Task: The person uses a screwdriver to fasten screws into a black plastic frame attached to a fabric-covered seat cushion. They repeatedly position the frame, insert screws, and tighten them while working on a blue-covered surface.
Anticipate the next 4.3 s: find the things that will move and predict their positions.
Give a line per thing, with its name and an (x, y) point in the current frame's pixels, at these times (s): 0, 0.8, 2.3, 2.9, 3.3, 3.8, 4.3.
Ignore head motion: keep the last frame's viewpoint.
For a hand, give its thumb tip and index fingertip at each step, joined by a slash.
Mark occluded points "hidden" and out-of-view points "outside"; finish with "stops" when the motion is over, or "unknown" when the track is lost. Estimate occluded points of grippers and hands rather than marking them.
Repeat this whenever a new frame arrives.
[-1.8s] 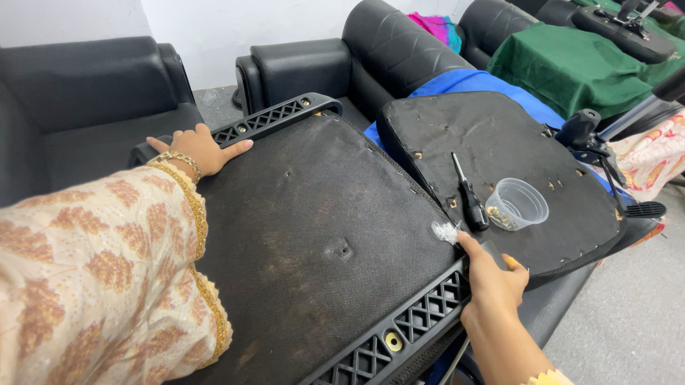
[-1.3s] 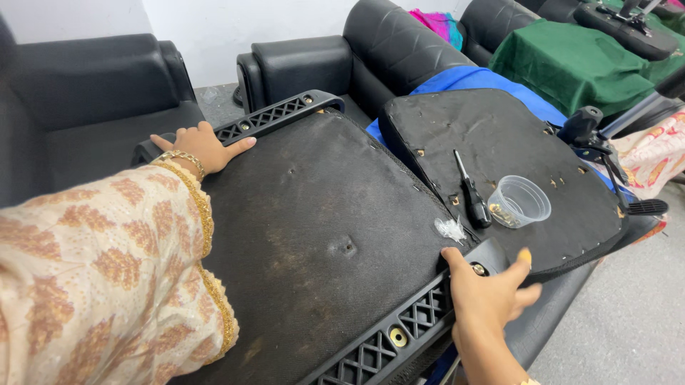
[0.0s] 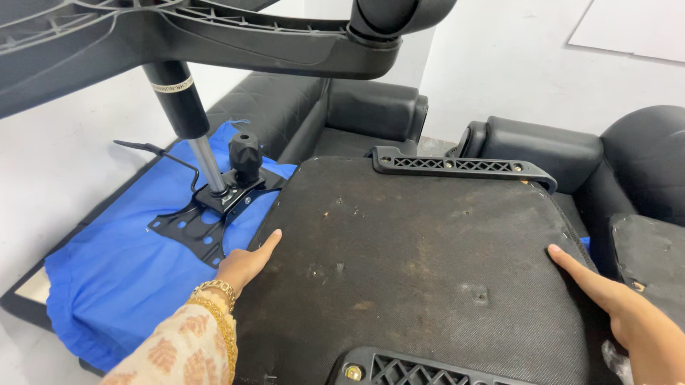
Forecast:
black seat cushion with plastic armrest frames: (412, 273) (437, 251) (395, 241) (411, 249) (418, 247) (428, 250) (420, 250)
left hand: (279, 235)/(249, 260) (234, 288)/(227, 326) (442, 147)/(396, 109) (416, 134)/(373, 129) stops
right hand: (548, 254)/(586, 285) (575, 172)/(585, 200) (522, 169)/(548, 184) (572, 245)/(610, 214) (578, 258)/(614, 227) (621, 287)/outside (625, 276)/outside

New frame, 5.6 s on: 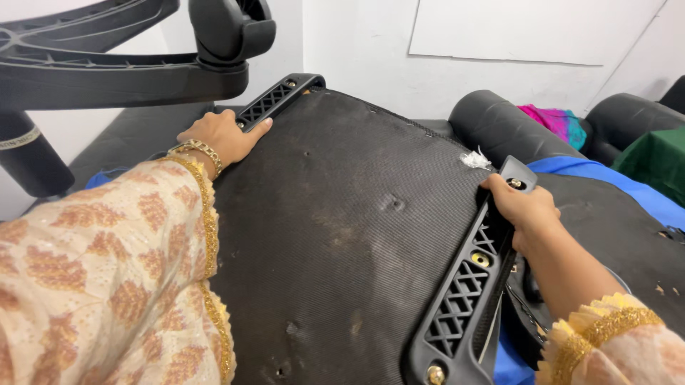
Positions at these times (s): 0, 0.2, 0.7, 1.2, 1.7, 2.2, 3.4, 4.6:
black seat cushion with plastic armrest frames: (326, 235) (324, 229) (330, 221) (322, 225) (291, 222) stops
black-handled screwdriver: hidden hidden (530, 246) (530, 246) (530, 246) (530, 246) (530, 246) (540, 234)
left hand: (269, 125)/(232, 133) (266, 126)/(231, 135) (277, 130)/(241, 139) (262, 145)/(242, 123) (419, 192)/(406, 178) (407, 166)/(413, 153) (417, 163)/(423, 158) (461, 167)/(461, 158)
right hand: (485, 183)/(504, 197) (467, 179)/(476, 182) (465, 196)/(455, 213) (464, 197)/(459, 213) (470, 202)/(474, 216) (426, 157)/(411, 132) (446, 164)/(428, 140) (532, 260)/(503, 252)

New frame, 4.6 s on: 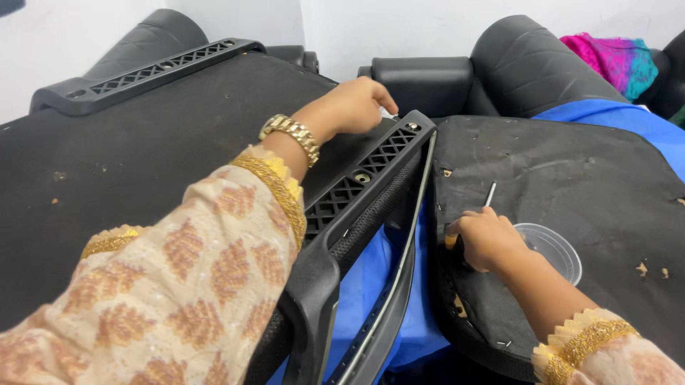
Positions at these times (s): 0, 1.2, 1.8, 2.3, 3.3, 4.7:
black seat cushion with plastic armrest frames: (171, 176) (171, 176) (171, 176) (171, 176) (171, 176) (195, 173)
black-handled screwdriver: (482, 217) outside outside outside outside (376, 229)
left hand: (385, 125)/(391, 114) (418, 159)/(415, 118) (417, 155)/(414, 117) (417, 153)/(413, 117) (416, 155)/(399, 119) (364, 186)/(364, 110)
right hand: (478, 247)/(449, 233) outside (476, 1)/outside outside outside (408, 166)/(386, 178)

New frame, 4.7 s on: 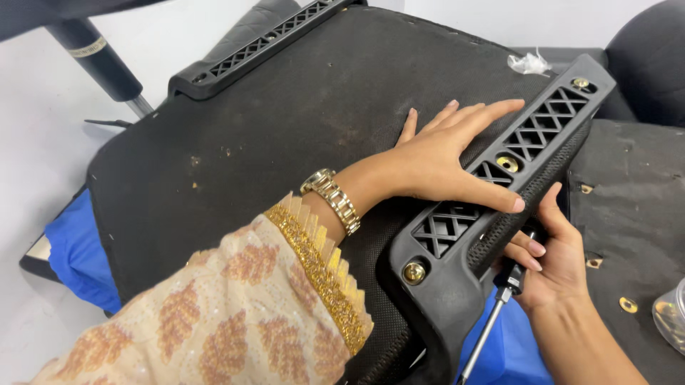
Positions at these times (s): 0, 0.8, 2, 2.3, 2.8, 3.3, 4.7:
black seat cushion with plastic armrest frames: (300, 166) (286, 164) (296, 146) (296, 146) (296, 146) (296, 146) (313, 163)
black-handled screwdriver: (518, 267) (530, 246) (584, 190) (562, 176) (613, 114) (555, 195) hidden
left hand: (510, 212)/(515, 108) (518, 208)/(501, 128) (479, 172)/(486, 124) (478, 169)/(483, 123) (479, 165)/(488, 121) (474, 183)/(483, 137) (499, 247)/(477, 123)
right hand: (560, 184)/(525, 196) (562, 190)/(530, 198) (549, 110)/(610, 91) (540, 106)/(536, 114) (577, 89)/(579, 95) (569, 91)/(588, 104) (556, 173)/(517, 175)

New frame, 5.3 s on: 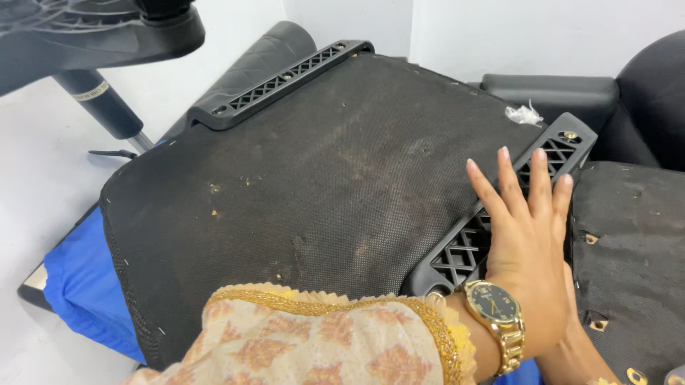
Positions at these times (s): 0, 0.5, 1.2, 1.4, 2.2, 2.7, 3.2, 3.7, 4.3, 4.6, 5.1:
black seat cushion with plastic armrest frames: (321, 203) (305, 202) (309, 193) stops
black-handled screwdriver: hidden hidden hidden (514, 267) (526, 268) (533, 269) (544, 272) (536, 263) (544, 307) (542, 299) (544, 295)
brass screw: hidden hidden hidden hidden hidden hidden hidden hidden (624, 119) (503, 123) (504, 184)
left hand: (526, 261)/(528, 170) (527, 265)/(569, 193) outside/(678, 322) (662, 354)/(647, 339) (684, 346)/outside outside (684, 351)/(684, 342) outside (670, 112)/(669, 117) (519, 106)/(522, 100) (504, 173)/(515, 157)
right hand: (499, 239)/(473, 171) (531, 226)/(494, 224) (572, 223)/(538, 234) (555, 218)/(530, 237) (538, 213)/(531, 253) (537, 220)/(521, 245) (547, 217)/(529, 258) (534, 219)/(522, 256) (553, 226)/(542, 254) (558, 220)/(547, 247) (559, 222)/(540, 245)

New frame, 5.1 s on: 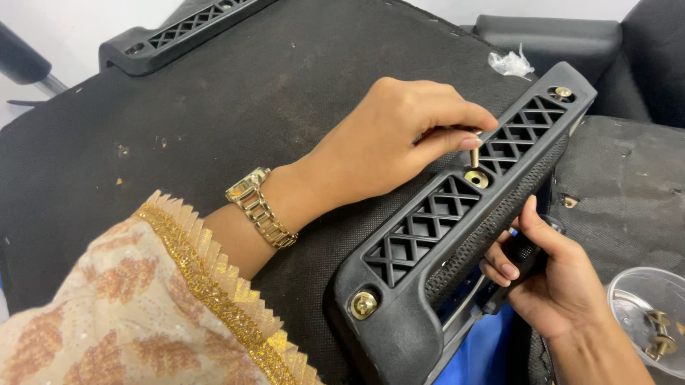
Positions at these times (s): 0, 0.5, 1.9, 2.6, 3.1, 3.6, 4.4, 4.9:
black-handled screwdriver: (507, 278) (503, 278) (500, 278) (496, 283) (483, 308) (508, 290) (539, 284) outside
brass screw: (475, 153) (478, 177) hidden hidden hidden (471, 174) stops
left hand: (472, 142)/(487, 122) (481, 168)/(494, 156) (487, 174)/(476, 159) (506, 193)/(515, 166) (520, 255)/(543, 165) (589, 373)/(591, 351) (461, 219)/(494, 238) (469, 230)/(472, 234)
right hand: (532, 198)/(509, 223) (531, 204)/(509, 220) (527, 194)/(506, 220) (524, 201)/(508, 232) (513, 220)/(496, 223) (516, 198)/(505, 233) (539, 221)/(531, 231) unknown

